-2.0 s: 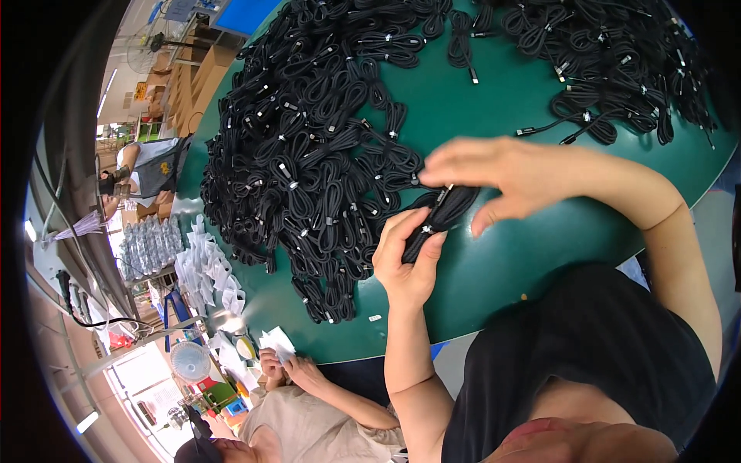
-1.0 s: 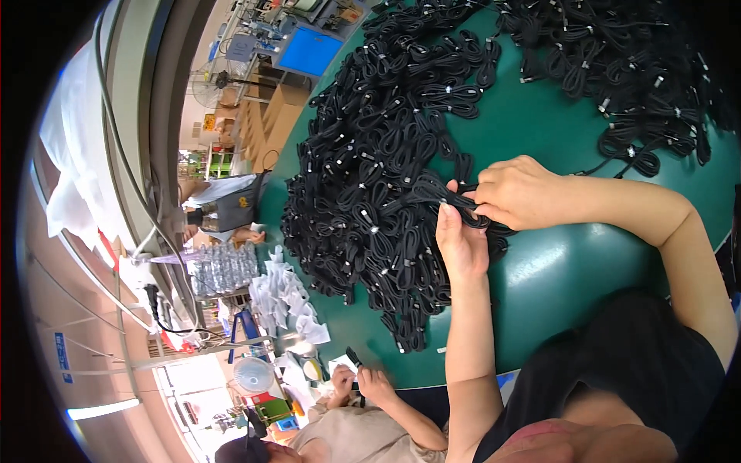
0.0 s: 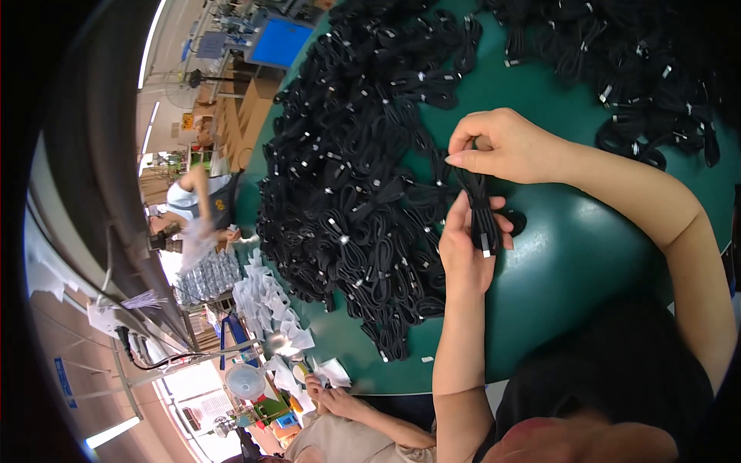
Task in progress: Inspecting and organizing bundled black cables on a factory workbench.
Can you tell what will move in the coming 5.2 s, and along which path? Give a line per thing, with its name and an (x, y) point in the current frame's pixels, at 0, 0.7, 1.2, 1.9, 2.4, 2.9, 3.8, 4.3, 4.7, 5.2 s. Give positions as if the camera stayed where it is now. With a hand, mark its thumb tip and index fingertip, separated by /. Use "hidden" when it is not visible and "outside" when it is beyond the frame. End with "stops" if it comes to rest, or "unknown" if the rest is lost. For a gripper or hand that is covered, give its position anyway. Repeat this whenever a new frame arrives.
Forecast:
bundled black cable: (478, 199) (478, 205) (468, 228) (393, 162) hidden hidden hidden hidden hidden hidden
bundled black cable: hidden hidden hidden hidden (389, 233) (417, 225) hidden hidden hidden hidden
bundled black cable: hidden hidden hidden hidden hidden hidden outside (412, 227) (399, 224) (400, 228)
left hand: (449, 230)/(471, 185) (458, 211)/(457, 191) (479, 212)/(480, 186) (421, 215)/(420, 188) (373, 247)/(375, 209) (412, 235)/(420, 199) (345, 254)/(363, 216) (388, 226)/(405, 192) (414, 230)/(416, 203) (402, 241)/(409, 200)
right hand: (455, 171)/(449, 151) (454, 155)/(472, 162) (430, 171)/(437, 176) (433, 133)/(416, 122) (449, 222)/(447, 209) (444, 247)/(434, 225) (482, 25)/(482, 10) (454, 237)/(424, 222) (443, 218)/(441, 212) (439, 228)/(443, 216)

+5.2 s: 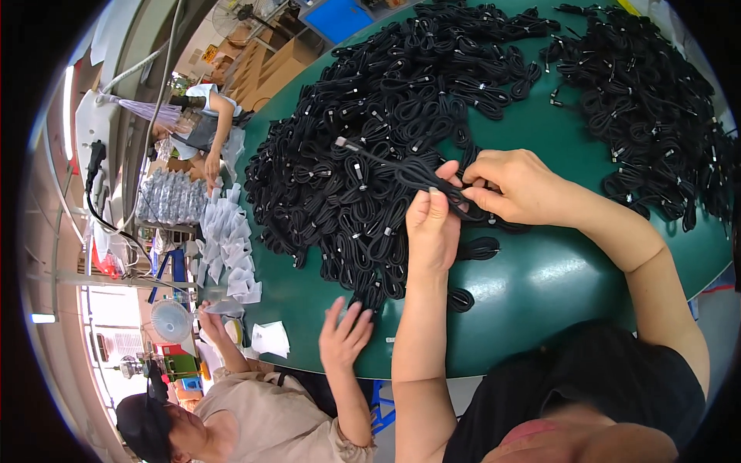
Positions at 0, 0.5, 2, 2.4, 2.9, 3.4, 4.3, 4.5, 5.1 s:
bundled black cable: (440, 185) (450, 182) (487, 191) (494, 203) hidden hidden hidden hidden hidden
bundled black cable: hidden hidden hidden hidden hidden (550, 84) (434, 172) (417, 171) (427, 173)
left hand: (441, 194)/(454, 167) (462, 194)/(474, 180) (475, 200)/(501, 194) (506, 210)/(509, 226) (602, 244)/(618, 204) (654, 321)/(694, 300) (420, 170)/(439, 155) (408, 175)/(415, 153) (422, 180)/(425, 160)
right hand: (476, 195)/(480, 189) (449, 160)/(454, 154) (466, 162)/(467, 155) (457, 162)/(477, 174) (569, 84)/(554, 60) (548, 102)/(552, 99) (477, 193)/(472, 184) (459, 189)/(466, 182) (461, 190)/(471, 185)

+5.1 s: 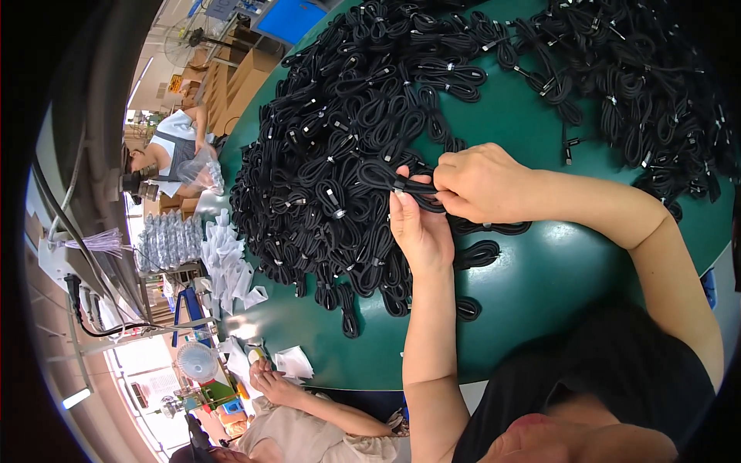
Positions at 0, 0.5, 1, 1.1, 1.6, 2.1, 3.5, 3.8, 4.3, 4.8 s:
bundled black cable: (403, 185) (411, 182) (418, 176) (417, 175) (457, 184) (441, 230) hidden hidden hidden hidden
bundled black cable: hidden hidden hidden hidden hidden hidden (495, 280) (504, 288) (513, 271) (502, 301)
left hand: (399, 196)/(399, 168) (412, 195)/(410, 163) (428, 192)/(425, 162) (425, 192)/(424, 159) (468, 197)/(460, 167) (439, 242)/(427, 218) (499, 291)/(491, 264) (506, 305)/(492, 268) (497, 296)/(484, 273) (488, 317)/(484, 301)
right hand: (445, 197)/(455, 189) (451, 195)/(458, 190) (445, 193)/(452, 188) (444, 191)/(452, 186) (458, 169)/(450, 153) (473, 222)/(451, 213) (532, 289)/(525, 283) (533, 295)/(513, 270) (532, 264)/(521, 244) (528, 280)/(511, 279)

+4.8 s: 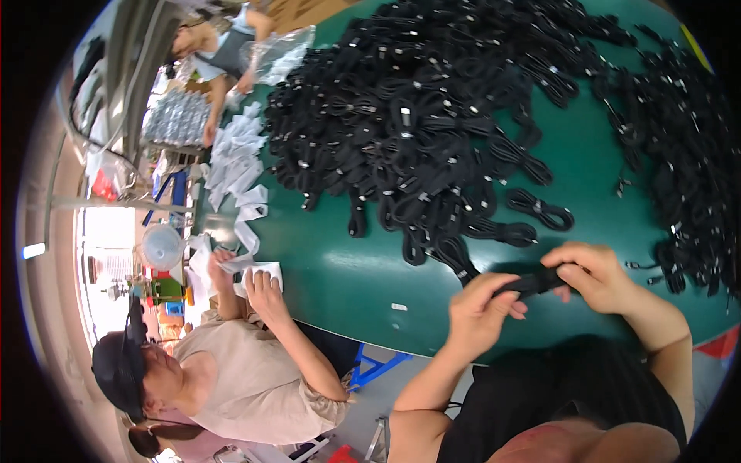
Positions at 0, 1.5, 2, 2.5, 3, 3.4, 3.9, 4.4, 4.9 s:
bunch of bundled black cables: hidden (632, 154) (605, 207) (614, 228) (614, 228) (614, 228) (614, 228) hidden hidden
bundled black cable: hidden hidden hidden (555, 157) (524, 218) (512, 226) (519, 229) (551, 252) (544, 242)
left hand: (513, 293)/(515, 277) (489, 262)/(496, 233) (533, 268)/(547, 251) (526, 348)/(520, 334) (500, 227)/(497, 193) (508, 234)/(507, 213) (524, 243)/(525, 220) (529, 249)/(557, 240) (512, 223)/(536, 209)
right hand: (563, 271)/(549, 264) (613, 117)/(623, 104) (578, 160)/(591, 151) (573, 177)/(564, 148) (561, 251)/(569, 231) (552, 261)/(560, 257) (556, 271)/(564, 267) (563, 220)/(559, 208) (562, 242)/(569, 218)

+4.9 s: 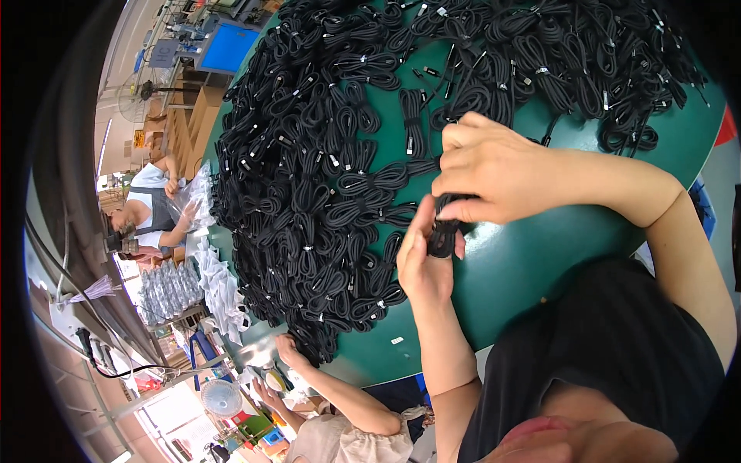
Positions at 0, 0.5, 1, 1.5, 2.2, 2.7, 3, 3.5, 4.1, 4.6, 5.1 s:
bundled black cable: (446, 228) (438, 219) (410, 230) (422, 223) (435, 227) (463, 237) (482, 226) (399, 216) hidden hidden hidden
bundled black cable: hidden hidden hidden hidden hidden hidden hidden hidden (426, 232) (423, 236) (442, 249)
left hand: (406, 235)/(427, 198) (400, 256)/(409, 207) (414, 242)/(410, 209) (435, 239)/(428, 205) (408, 243)/(429, 205) (458, 252)/(485, 225) (474, 250)/(498, 222) (417, 256)/(428, 209) (419, 256)/(406, 215) (419, 252)/(417, 219) (405, 246)/(443, 229)
right hand: (457, 219)/(448, 191) (451, 207)/(430, 200) (470, 229)/(468, 217) (459, 241)/(447, 231) (447, 206)/(419, 151) (464, 228)/(438, 205) (471, 203)/(455, 196) (471, 148)/(472, 128) (483, 241)/(481, 211) (487, 234)/(483, 225) (479, 229)/(459, 219)

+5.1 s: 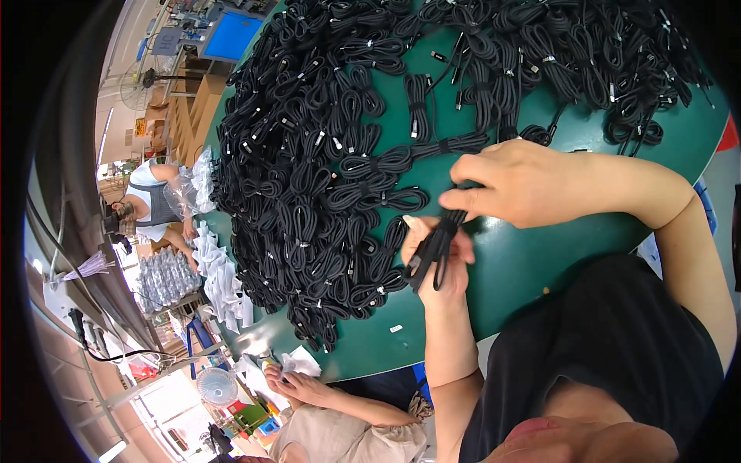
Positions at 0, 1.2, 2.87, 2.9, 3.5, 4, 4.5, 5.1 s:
bundled black cable: (445, 231) (421, 214) hidden hidden hidden hidden hidden hidden
bundled black cable: (446, 146) (446, 146) (405, 215) (401, 215) (378, 230) (403, 223) (393, 220) (409, 214)
left hand: (408, 228)/(447, 213) (422, 230)/(427, 199) (412, 261)/(389, 212) (410, 262)/(383, 213) (388, 235)/(385, 211) (396, 235)/(395, 203) (388, 234)/(388, 203) (418, 227)/(398, 210)
right hand: (484, 212)/(463, 201) (483, 223)/(480, 210) (432, 193)/(419, 188) (434, 184)/(419, 183) (458, 211)/(457, 207) (461, 219)/(456, 211) (456, 217)/(463, 205) (458, 170)/(453, 161)

